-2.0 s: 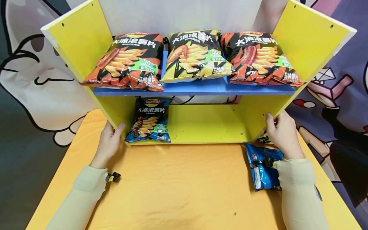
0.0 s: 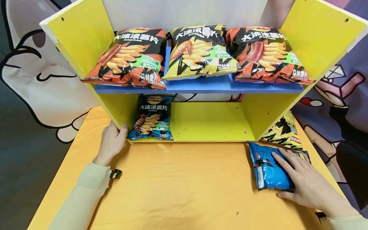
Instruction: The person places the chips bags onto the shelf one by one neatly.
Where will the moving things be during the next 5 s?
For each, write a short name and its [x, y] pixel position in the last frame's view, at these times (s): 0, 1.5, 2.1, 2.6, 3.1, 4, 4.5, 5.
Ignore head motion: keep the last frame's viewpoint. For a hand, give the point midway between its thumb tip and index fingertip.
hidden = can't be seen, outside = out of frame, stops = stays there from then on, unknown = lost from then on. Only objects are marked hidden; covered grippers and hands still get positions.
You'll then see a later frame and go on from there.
blue and black chips bag: [277, 167] [236, 169] [219, 155] [223, 149] [220, 150] [215, 152] [217, 159] [219, 165]
right hand: [275, 176] [241, 167] [224, 152] [225, 147] unknown

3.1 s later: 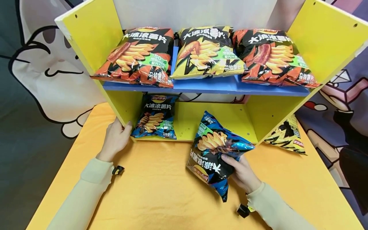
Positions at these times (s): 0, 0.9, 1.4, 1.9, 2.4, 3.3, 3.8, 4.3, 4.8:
blue and black chips bag: [224, 150] [219, 152] [219, 159] [221, 166] [222, 163] [212, 159] stops

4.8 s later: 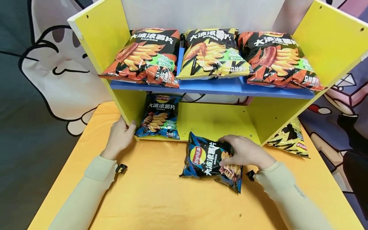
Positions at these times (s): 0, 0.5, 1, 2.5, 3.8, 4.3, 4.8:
blue and black chips bag: [213, 160] [213, 166] [212, 167] [202, 120] stops
right hand: [219, 152] [219, 157] [217, 159] [210, 121] [210, 116] [214, 121] [227, 135]

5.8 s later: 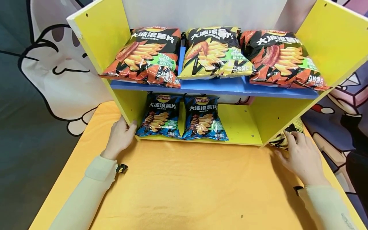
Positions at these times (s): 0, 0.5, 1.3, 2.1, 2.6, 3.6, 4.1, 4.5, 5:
yellow and black chips bag: [288, 135] [287, 134] [288, 133] [295, 140] [302, 152] [312, 179] [287, 186] [248, 182] [219, 177]
right hand: [280, 141] [281, 140] [283, 138] [299, 144] [314, 154] [339, 183] [313, 192] [270, 180] [232, 164]

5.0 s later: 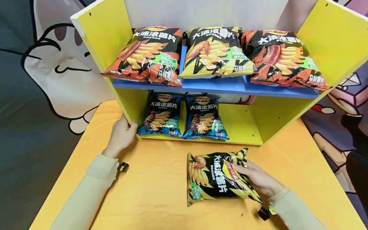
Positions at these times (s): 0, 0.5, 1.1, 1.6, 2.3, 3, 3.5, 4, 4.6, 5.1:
yellow and black chips bag: [219, 176] [210, 172] [211, 171] [211, 171] [221, 172] [233, 171] [216, 174] [214, 178] [216, 175] [216, 175]
right hand: [233, 164] [227, 159] [237, 165] [231, 171] [242, 172] [251, 156] [229, 155] [228, 157] [230, 153] [232, 167]

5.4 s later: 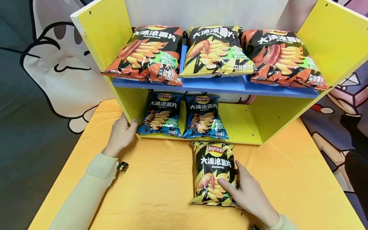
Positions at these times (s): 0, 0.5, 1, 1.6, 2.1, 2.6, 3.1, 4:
yellow and black chips bag: [215, 174] [213, 175] [213, 175] [217, 179] [224, 187] [230, 183] [244, 159] [254, 120]
right hand: [229, 169] [225, 170] [224, 171] [228, 175] [235, 182] [243, 181] [257, 161] [265, 115]

